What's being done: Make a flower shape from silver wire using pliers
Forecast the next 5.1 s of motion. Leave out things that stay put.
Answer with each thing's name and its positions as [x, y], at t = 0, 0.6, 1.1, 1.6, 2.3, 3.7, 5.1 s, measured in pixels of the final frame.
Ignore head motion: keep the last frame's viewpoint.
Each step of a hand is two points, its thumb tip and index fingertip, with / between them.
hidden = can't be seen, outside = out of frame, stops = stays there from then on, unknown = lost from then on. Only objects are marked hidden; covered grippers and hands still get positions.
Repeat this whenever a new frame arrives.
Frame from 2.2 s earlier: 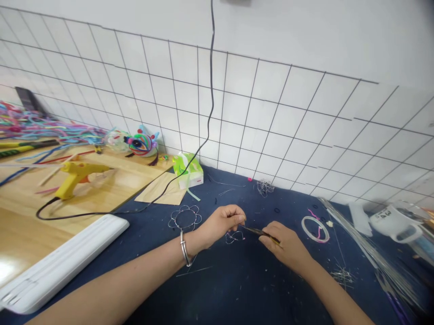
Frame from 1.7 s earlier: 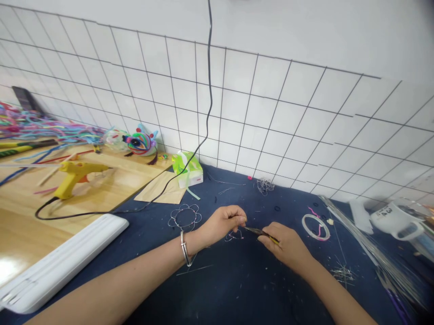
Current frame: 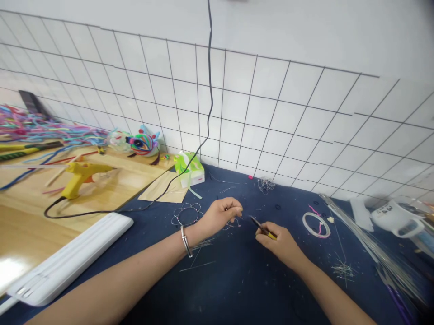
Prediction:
yellow-handled pliers: [263, 228] [258, 235] [258, 234] [263, 231] [262, 232] [263, 232] [261, 237]
silver wire flower in progress: [233, 224] [239, 237] [239, 239] [236, 231] [236, 229] [236, 227] [239, 232]
left hand: [240, 209]/[242, 212] [248, 223]/[249, 225] [249, 228]/[251, 232] [244, 213]/[244, 217] [243, 217]/[244, 220] [242, 216]/[244, 220] [246, 222]/[246, 227]

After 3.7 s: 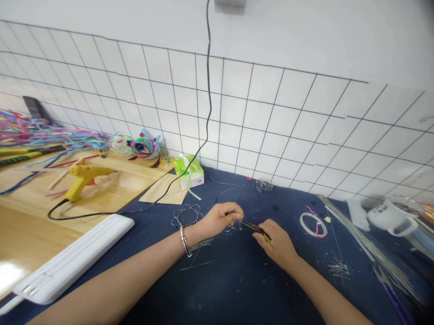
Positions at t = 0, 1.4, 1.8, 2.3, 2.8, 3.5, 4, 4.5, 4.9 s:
silver wire flower in progress: [234, 227] [237, 231] [236, 230] [238, 225] [239, 228] [242, 230] [252, 223] [253, 209] [251, 211]
right hand: [257, 234]/[259, 234] [255, 238]/[259, 244] [257, 235]/[262, 237] [258, 234]/[259, 233] [257, 236]/[259, 238] [260, 237]/[266, 237] [264, 233]/[269, 232] [265, 232]/[266, 226] [264, 230]/[266, 226]

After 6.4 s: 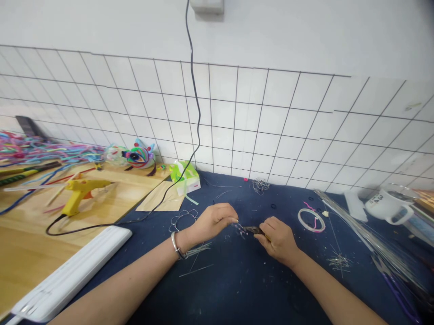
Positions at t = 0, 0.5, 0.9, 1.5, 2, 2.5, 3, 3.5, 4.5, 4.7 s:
silver wire flower in progress: [241, 228] [233, 242] [234, 253] [236, 242] [236, 239] [238, 233] [239, 242] [240, 245] [239, 232] [237, 229]
left hand: [237, 219]/[238, 222] [235, 220]/[236, 224] [240, 231]/[240, 234] [238, 222]/[238, 226] [238, 224]/[239, 226] [238, 225]/[237, 224] [241, 232]/[242, 232] [242, 234]/[242, 234] [237, 223]/[237, 223] [235, 220]/[234, 220]
right hand: [257, 236]/[262, 236] [258, 227]/[261, 223] [245, 241]/[243, 248] [249, 234]/[243, 234] [251, 232]/[245, 232] [251, 231]/[245, 232] [252, 234]/[251, 240] [252, 232]/[253, 237] [252, 232]/[252, 226] [245, 243]/[249, 224]

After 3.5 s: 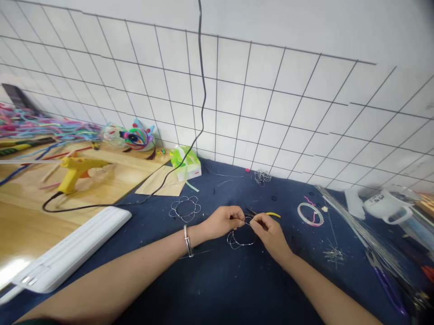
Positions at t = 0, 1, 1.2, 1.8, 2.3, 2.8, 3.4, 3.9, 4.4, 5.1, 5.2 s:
silver wire flower in progress: [241, 234] [240, 221] [238, 218] [244, 220] [244, 221] [243, 220] [240, 224] [240, 228] [243, 231] [244, 236] [242, 236]
left hand: [244, 223]/[243, 223] [239, 213]/[238, 213] [236, 209]/[236, 209] [243, 220]/[243, 213] [242, 210]/[242, 212] [238, 205]/[241, 211] [240, 210]/[240, 215] [240, 211]/[241, 215] [244, 217]/[245, 221] stops
right hand: [254, 222]/[255, 227] [254, 222]/[254, 216] [246, 232]/[250, 214] [252, 226]/[254, 213] [254, 223]/[250, 216] [252, 225]/[250, 217] [254, 221]/[251, 217] [255, 218]/[252, 216] [254, 221]/[251, 219] [253, 223]/[251, 223] [254, 223]/[252, 220]

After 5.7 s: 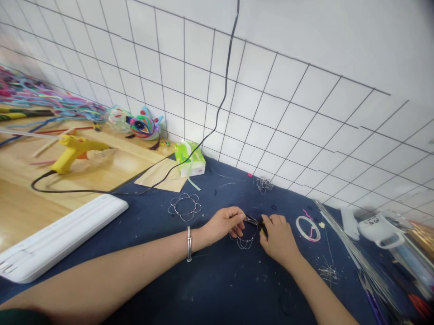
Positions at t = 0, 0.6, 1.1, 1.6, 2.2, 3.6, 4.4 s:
yellow-handled pliers: [261, 226] [269, 220] [266, 227] [265, 227] [263, 230] stops
silver wire flower in progress: [244, 237] [241, 229] stops
left hand: [245, 215]/[244, 223] [243, 213]/[244, 218] [242, 213]/[244, 219] [241, 214]/[245, 219] [239, 212]/[244, 216] [240, 207]/[242, 212] [242, 210]/[246, 214]
right hand: [265, 232]/[263, 217] [270, 225]/[268, 223] [265, 234]/[265, 224] [265, 233]/[265, 225] [262, 236]/[262, 228] [259, 234]/[263, 224] [260, 234]/[264, 224]

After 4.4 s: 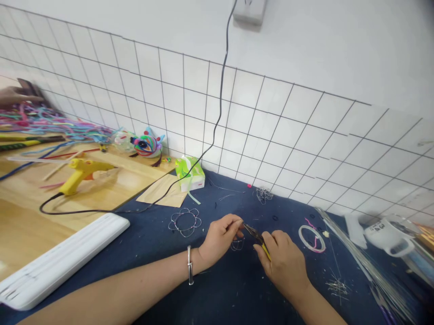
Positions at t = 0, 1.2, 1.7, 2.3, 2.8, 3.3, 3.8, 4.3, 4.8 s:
yellow-handled pliers: [260, 239] [257, 238] [257, 234] [257, 230] [256, 202] [259, 203] [258, 203] [250, 215] [262, 202]
silver wire flower in progress: [237, 241] [238, 241] [240, 241] [239, 236] [241, 208] [248, 211] [246, 213] [241, 213] [243, 210]
left hand: [240, 222]/[244, 226] [242, 220]/[244, 225] [241, 216]/[243, 222] [240, 212]/[243, 216] [239, 188]/[243, 191] [246, 189]/[249, 192] [246, 189]/[248, 194] [248, 188]/[250, 192] [247, 188]/[250, 190]
right hand: [260, 246]/[263, 236] [258, 243]/[262, 235] [259, 240]/[262, 232] [258, 235]/[261, 226] [259, 213]/[263, 203] [263, 212]/[266, 204] [262, 213]/[265, 207] [257, 220]/[259, 213] [267, 212]/[270, 203]

